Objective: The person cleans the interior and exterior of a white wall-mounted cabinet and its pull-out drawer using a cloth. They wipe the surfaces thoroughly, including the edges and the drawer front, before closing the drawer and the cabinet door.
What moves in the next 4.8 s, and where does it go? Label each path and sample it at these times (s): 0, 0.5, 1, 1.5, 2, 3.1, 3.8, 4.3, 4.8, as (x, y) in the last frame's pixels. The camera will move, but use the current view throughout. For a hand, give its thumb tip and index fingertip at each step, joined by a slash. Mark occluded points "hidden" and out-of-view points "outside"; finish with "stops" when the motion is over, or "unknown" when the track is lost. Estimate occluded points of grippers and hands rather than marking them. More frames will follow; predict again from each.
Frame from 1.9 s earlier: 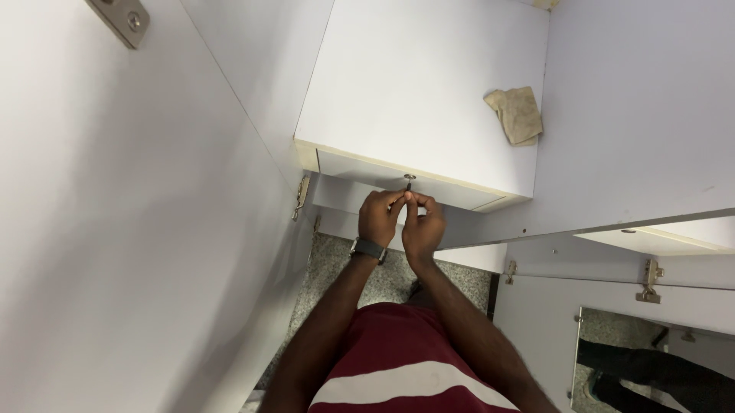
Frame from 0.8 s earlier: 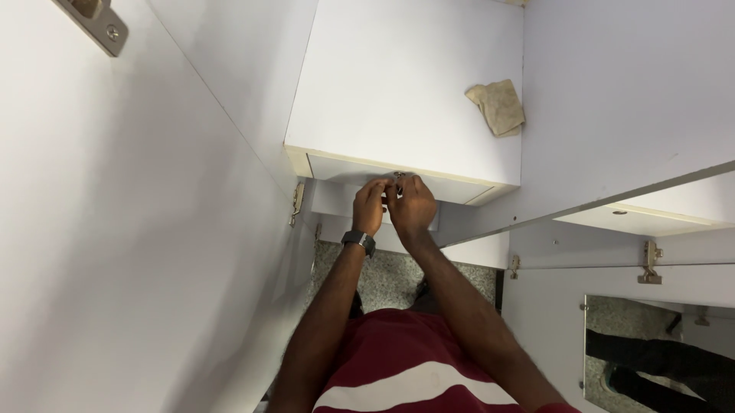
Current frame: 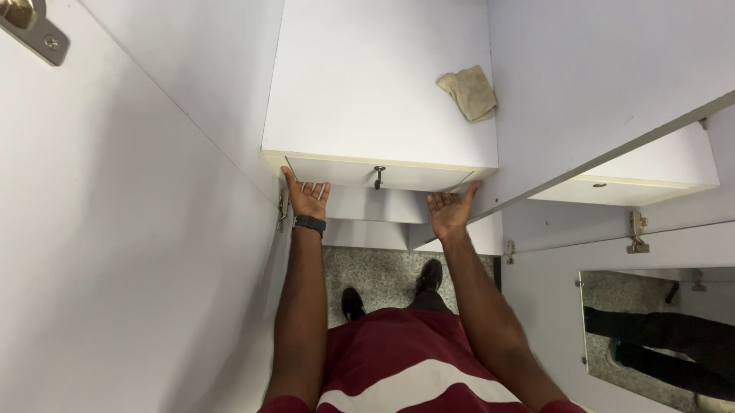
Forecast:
bunch of black-headed keys: (378, 180) (378, 180) (378, 180) (378, 180) (378, 180) outside outside outside (402, 382)
white pull-out drawer: (379, 176) (381, 175) (382, 164) (421, 217) (457, 310) (416, 324) stops
left hand: (283, 169)/(303, 175) (285, 174)/(302, 180) (321, 217)/(287, 216) (373, 239)/(351, 221) (388, 339)/(354, 326) (420, 409)/(406, 412) (430, 404)/(421, 407) outside/(428, 411) (388, 274)/(381, 269)
right hand: (480, 183)/(450, 191) (472, 184)/(448, 185) (477, 212)/(463, 211) (471, 241)/(481, 236) (482, 343)/(502, 334) outside (428, 396)/(424, 406) (440, 409)/(427, 408) (425, 252)/(415, 226)

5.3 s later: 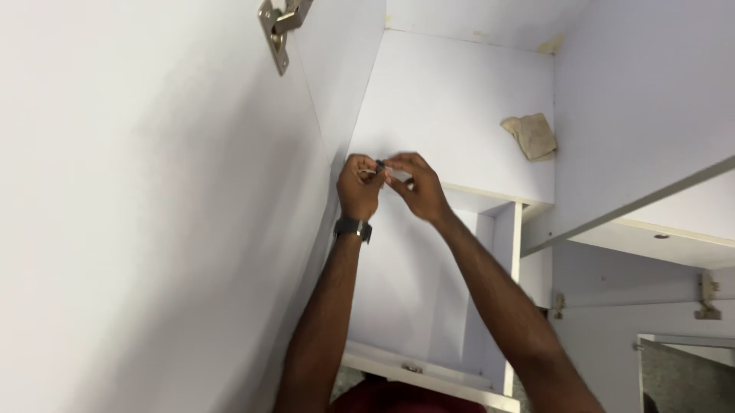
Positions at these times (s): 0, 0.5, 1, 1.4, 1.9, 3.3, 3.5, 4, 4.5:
bunch of black-headed keys: (379, 168) (363, 126) (391, 98) stops
beige cleaning cloth: (532, 135) (532, 135) (511, 120) (494, 134) (441, 331) (360, 328) (360, 325) (356, 275) (364, 218)
left hand: (386, 166)/(377, 162) (353, 126)/(355, 118) (394, 162)/(417, 124) (453, 186)/(448, 158) (443, 330)/(435, 323) (350, 341)/(356, 329) (348, 331)/(352, 322) (357, 287)/(356, 282) (359, 229)/(362, 228)
right hand: (387, 180)/(384, 161) (362, 137)/(355, 133) (473, 135)/(492, 110) (501, 149)/(499, 137) (455, 338)/(445, 329) (362, 344)/(356, 321) (366, 330)/(354, 318) (365, 289)/(362, 284) (372, 247)/(366, 220)

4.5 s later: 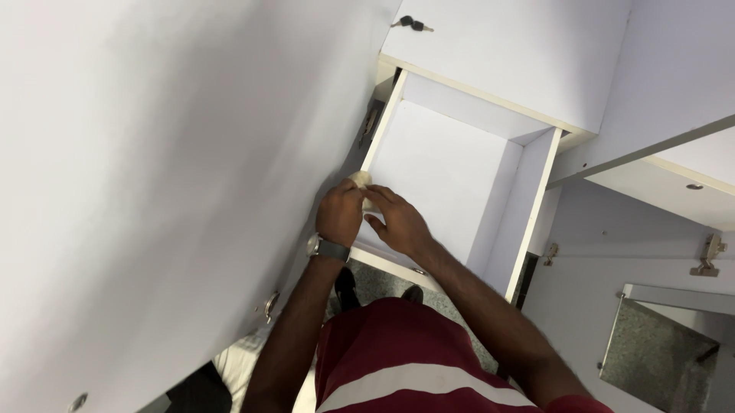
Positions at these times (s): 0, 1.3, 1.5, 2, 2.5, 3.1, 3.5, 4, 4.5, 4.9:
beige cleaning cloth: (362, 185) (368, 140) (358, 178) (349, 234) (463, 252) (506, 291) (503, 289) (504, 250) (528, 147) (528, 136)
left hand: (356, 198)/(359, 196) (365, 146)/(362, 149) (357, 187)/(352, 190) (341, 241)/(341, 242) (451, 256)/(451, 240) (496, 303)/(494, 296) (495, 299)/(489, 290) (495, 260)/(492, 253) (512, 161)/(517, 137) (521, 134)/(523, 126)
right hand: (368, 221)/(364, 190) (368, 164)/(370, 146) (362, 195)/(361, 196) (360, 250)/(357, 248) (470, 267)/(472, 257) (512, 317)/(511, 307) (500, 307)/(506, 296) (503, 268)/(506, 255) (522, 169)/(528, 147) (531, 139)/(534, 130)

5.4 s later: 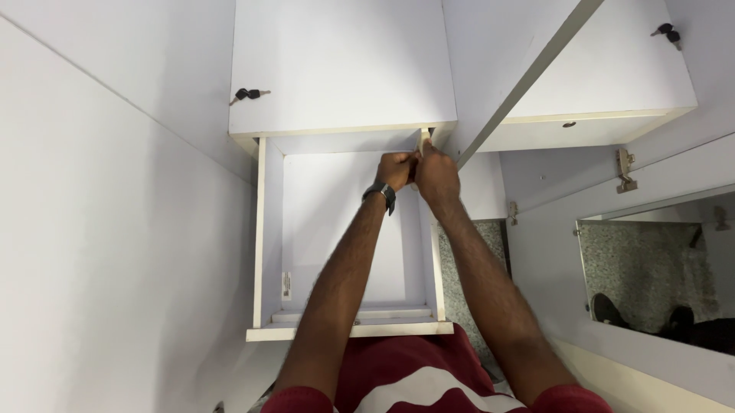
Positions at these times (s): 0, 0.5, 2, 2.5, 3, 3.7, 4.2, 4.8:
beige cleaning cloth: (424, 145) (422, 194) (418, 288) (381, 339) (350, 327) (368, 180) (387, 165) (337, 178)
left hand: (419, 154)/(421, 156) (419, 196)/(422, 201) (408, 299)/(402, 293) (380, 346)/(378, 332) (349, 330)/(353, 320) (351, 205)/(350, 181) (359, 209)/(346, 184) (347, 216)/(342, 223)
right hand: (419, 154)/(428, 140) (422, 202)/(426, 191) (432, 305)/(435, 293) (389, 353)/(390, 339) (357, 339)/(365, 326) (385, 190)/(372, 174) (365, 192)/(384, 166) (331, 201)/(335, 180)

